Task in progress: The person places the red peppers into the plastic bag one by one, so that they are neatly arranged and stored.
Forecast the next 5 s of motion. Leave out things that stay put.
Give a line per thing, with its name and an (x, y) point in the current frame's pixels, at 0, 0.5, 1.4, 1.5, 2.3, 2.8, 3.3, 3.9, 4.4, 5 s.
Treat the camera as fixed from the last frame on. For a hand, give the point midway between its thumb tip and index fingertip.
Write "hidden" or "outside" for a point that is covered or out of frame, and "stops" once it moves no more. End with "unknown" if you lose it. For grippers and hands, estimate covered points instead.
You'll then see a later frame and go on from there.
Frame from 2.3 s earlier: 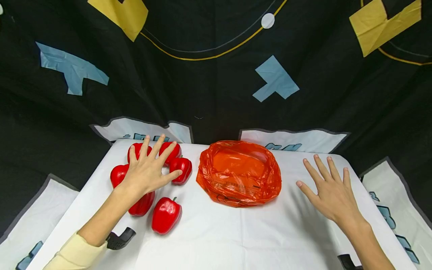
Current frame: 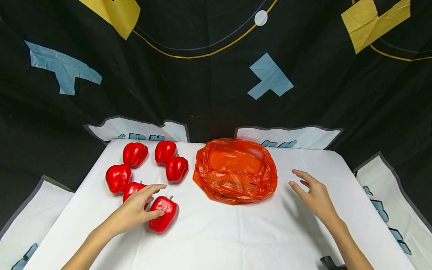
red bell pepper: (164, 214) (164, 214) (164, 214) (164, 214) (167, 215) (170, 214) (197, 192) (227, 172) (237, 165) (246, 160)
left hand: (162, 198) (160, 203) (161, 207) (162, 206) (166, 207) (169, 205) (190, 184) (219, 165) (229, 157) (239, 153)
right hand: (284, 177) (279, 178) (270, 178) stops

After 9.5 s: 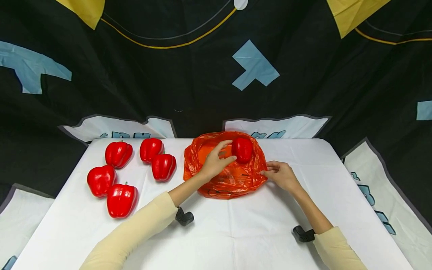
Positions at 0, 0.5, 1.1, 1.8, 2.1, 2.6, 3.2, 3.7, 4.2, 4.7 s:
left hand: (228, 149) (216, 155) (184, 159) (154, 155) (153, 156) (153, 158) (154, 159) (156, 159) (161, 160) (164, 160)

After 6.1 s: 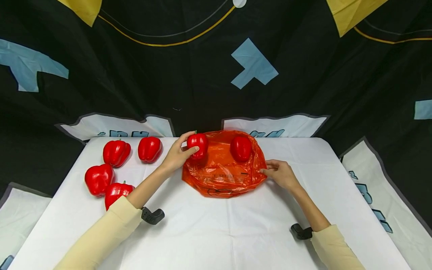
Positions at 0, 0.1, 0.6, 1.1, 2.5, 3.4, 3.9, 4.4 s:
red bell pepper: (197, 146) (201, 146) (213, 147) (220, 148) stops
left hand: (192, 140) (195, 140) (208, 140) (216, 142) (215, 140) (214, 140) (209, 143) (200, 148)

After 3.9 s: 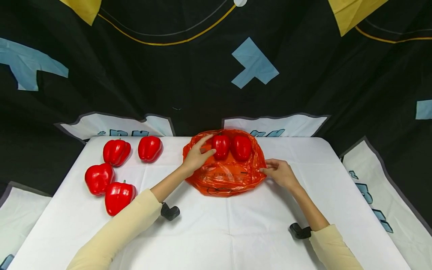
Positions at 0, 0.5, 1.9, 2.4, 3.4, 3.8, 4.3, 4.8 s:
left hand: (209, 142) (200, 147) (134, 165) (115, 171) (111, 188) (113, 191) (117, 192) (121, 193)

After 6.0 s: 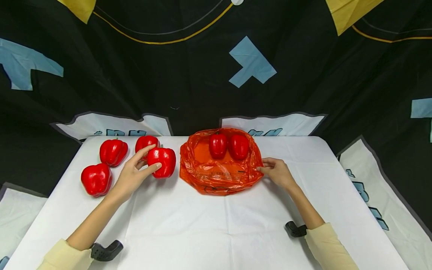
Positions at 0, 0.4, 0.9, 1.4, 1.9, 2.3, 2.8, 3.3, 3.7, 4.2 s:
red bell pepper: (161, 162) (174, 153) (187, 148) (195, 144) (197, 144) stops
left hand: (153, 155) (166, 145) (180, 140) (189, 137) (191, 136) stops

